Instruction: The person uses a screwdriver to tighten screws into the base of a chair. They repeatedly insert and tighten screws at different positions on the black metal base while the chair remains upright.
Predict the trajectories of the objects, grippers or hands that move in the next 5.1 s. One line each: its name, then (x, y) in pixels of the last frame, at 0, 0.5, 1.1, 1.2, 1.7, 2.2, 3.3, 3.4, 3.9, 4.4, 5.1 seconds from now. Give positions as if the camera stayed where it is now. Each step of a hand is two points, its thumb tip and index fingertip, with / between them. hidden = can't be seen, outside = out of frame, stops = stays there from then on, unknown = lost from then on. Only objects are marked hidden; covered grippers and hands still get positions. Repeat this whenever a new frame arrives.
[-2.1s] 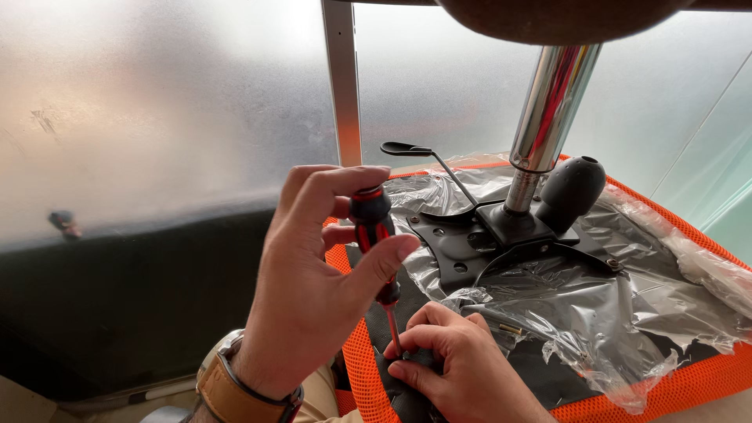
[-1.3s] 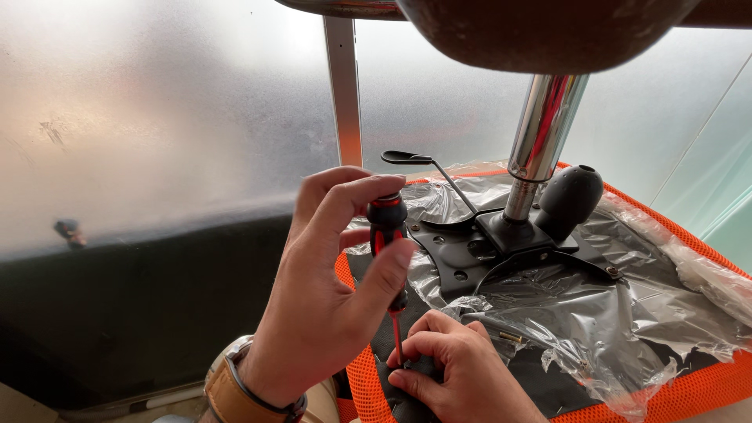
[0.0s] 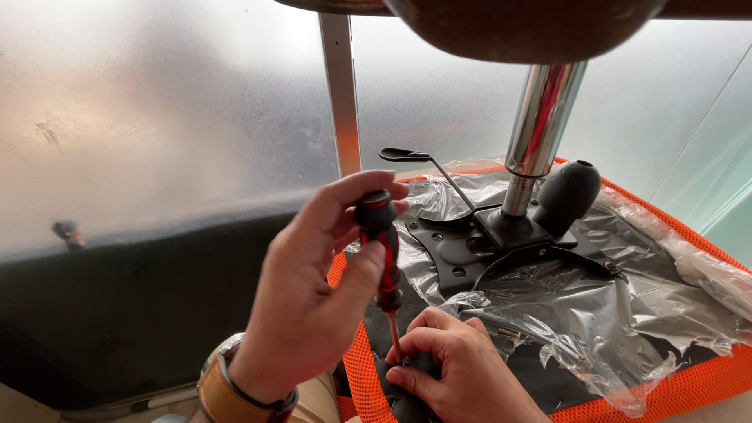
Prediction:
red and black screwdriver: (384, 268) (389, 266) (386, 263) (385, 261) (390, 266) (378, 265) (376, 265) (374, 266) (375, 271) (370, 276) (382, 272)
left hand: (384, 239)/(386, 182) (397, 249)/(387, 169) (401, 250)/(390, 168) (400, 256)/(397, 181) (381, 246)/(388, 169) (385, 236)/(378, 172) (398, 235)/(383, 179) (403, 236)/(384, 181) (408, 244)/(390, 178) (401, 240)/(392, 182) (367, 234)/(384, 183)
right hand: (391, 382)/(396, 363) (387, 383)/(397, 365) (391, 382)/(397, 366) (391, 382)/(397, 365) (390, 382)/(400, 367) (388, 382)/(398, 366) (399, 368)/(385, 335) (392, 364)/(382, 333) (391, 365)/(396, 348) (401, 363)/(389, 352) (389, 336)/(369, 329)

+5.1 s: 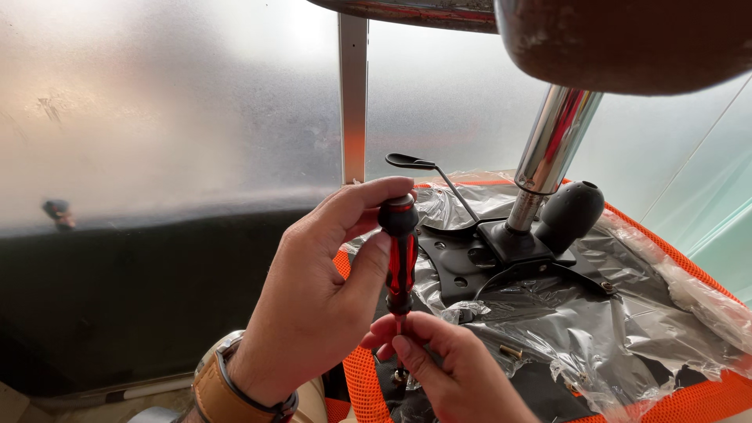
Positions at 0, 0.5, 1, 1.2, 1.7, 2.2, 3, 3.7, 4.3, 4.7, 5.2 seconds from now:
red and black screwdriver: (401, 275) (397, 274) (396, 277) (386, 280) (409, 283) (416, 285) (389, 276) (395, 270) (387, 272) (386, 270) (397, 271)
left hand: (389, 237)/(408, 186) (394, 243)/(401, 185) (397, 246)/(403, 189) (401, 228)/(393, 193) (420, 249)/(426, 197) (416, 263)/(436, 208) (402, 229)/(406, 182) (391, 239)/(399, 181) (381, 223)/(391, 183) (383, 230)/(390, 180) (401, 248)/(399, 182)
right hand: (393, 339)/(371, 331) (388, 347)/(385, 337) (403, 306)/(386, 281) (394, 318)/(384, 296) (384, 316)/(389, 293) (388, 318)/(391, 289) (398, 292)/(366, 282) (362, 319)/(389, 283) (376, 311)/(356, 286) (369, 326)/(368, 280) (393, 310)/(363, 288)

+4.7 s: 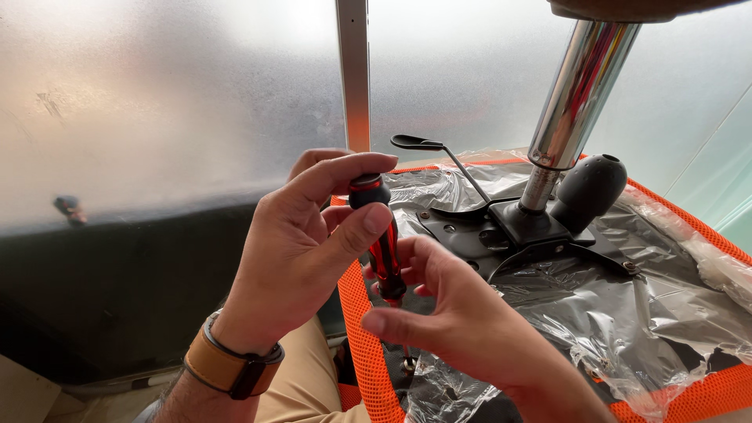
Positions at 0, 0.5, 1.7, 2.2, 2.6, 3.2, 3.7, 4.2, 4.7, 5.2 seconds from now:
red and black screwdriver: (385, 256) (397, 257) (378, 201) (412, 231) (418, 224) (462, 215) (490, 211) (489, 210) (497, 206) (508, 213)
clear plastic wrap: (577, 311) (577, 311) (593, 304) (611, 313) stops
left hand: (379, 214)/(385, 161) (397, 232)/(395, 164) (370, 176)/(340, 123) (413, 205)/(394, 154) (418, 199)/(394, 143) (473, 182)/(461, 128) (522, 176)/(521, 131) (490, 176)/(500, 134) (532, 171)/(512, 139) (566, 183)/(542, 140)
right hand: (371, 314)/(370, 268) (393, 297)/(364, 276) (453, 287)/(456, 283) (493, 289)/(480, 277) (470, 310)/(471, 300) (468, 306)/(475, 298) (468, 302)/(474, 299) (464, 303)/(472, 293) (460, 302)/(469, 290) (452, 297)/(471, 292)

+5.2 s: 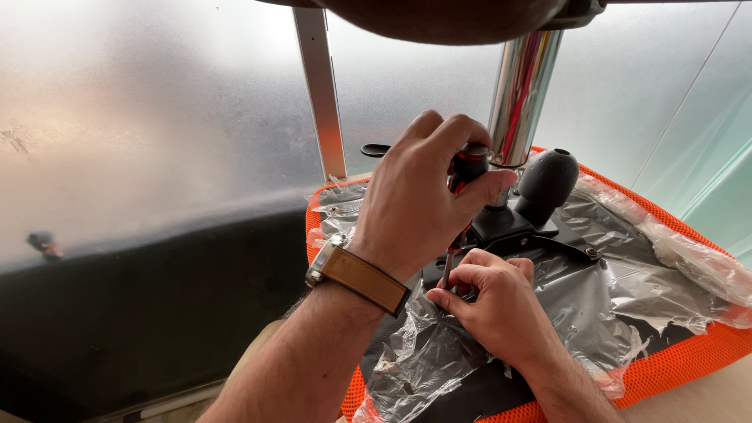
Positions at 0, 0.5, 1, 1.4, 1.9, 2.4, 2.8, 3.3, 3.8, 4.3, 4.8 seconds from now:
red and black screwdriver: (461, 209) (460, 208) (438, 214) (437, 215) (435, 223) (430, 227) (442, 226) (424, 221) stops
left hand: (509, 177)/(486, 138) (502, 176)/(477, 141) (464, 172)/(472, 123) (453, 168)/(458, 114) (454, 183)/(459, 133) (466, 186)/(453, 145) (461, 182)/(471, 130) (450, 185)/(441, 132) (447, 192)/(431, 147) (447, 199)/(424, 149) (441, 191)/(419, 137)

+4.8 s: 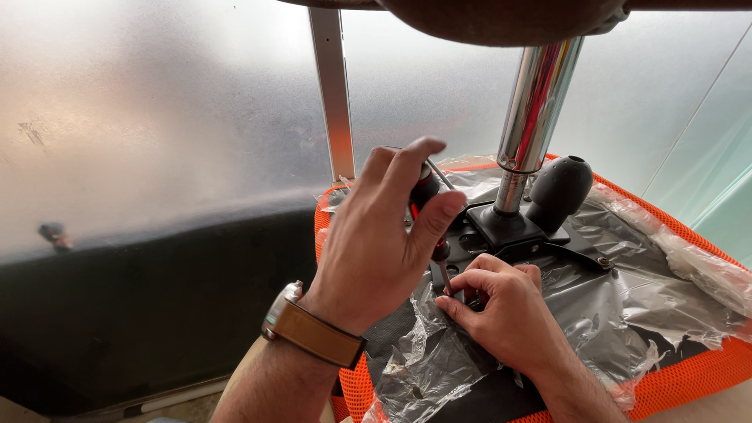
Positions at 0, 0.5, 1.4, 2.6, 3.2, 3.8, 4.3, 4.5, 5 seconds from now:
red and black screwdriver: (435, 229) (442, 235) (447, 228) (487, 213) (462, 204) (454, 204) (452, 209) (457, 207) (456, 213)
left hand: (457, 196)/(437, 142) (454, 198)/(449, 153) (467, 178)/(454, 111) (506, 164)/(515, 121) (487, 164)/(472, 156) (498, 179)/(451, 155) (477, 163)/(466, 164) (460, 158)/(472, 168) (495, 188)/(464, 164)
right hand: (434, 304)/(449, 291) (472, 312)/(451, 281) (470, 308)/(453, 289) (445, 293)/(452, 287) (445, 295)/(443, 276) (444, 295)/(441, 278) (444, 296)/(442, 283) stops

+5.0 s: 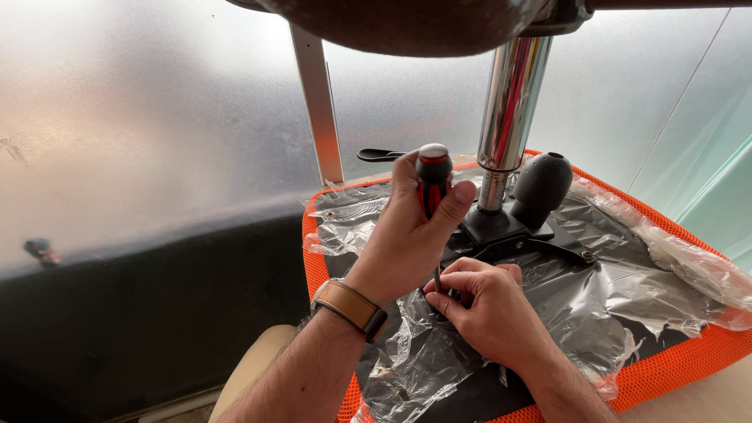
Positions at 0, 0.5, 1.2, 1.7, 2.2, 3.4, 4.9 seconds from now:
left hand: (469, 189)/(442, 166) (428, 175)/(441, 179) (460, 198)/(455, 165) (459, 189)/(455, 174) (478, 216)/(448, 157) (449, 204)/(441, 152) (434, 194)/(439, 172)

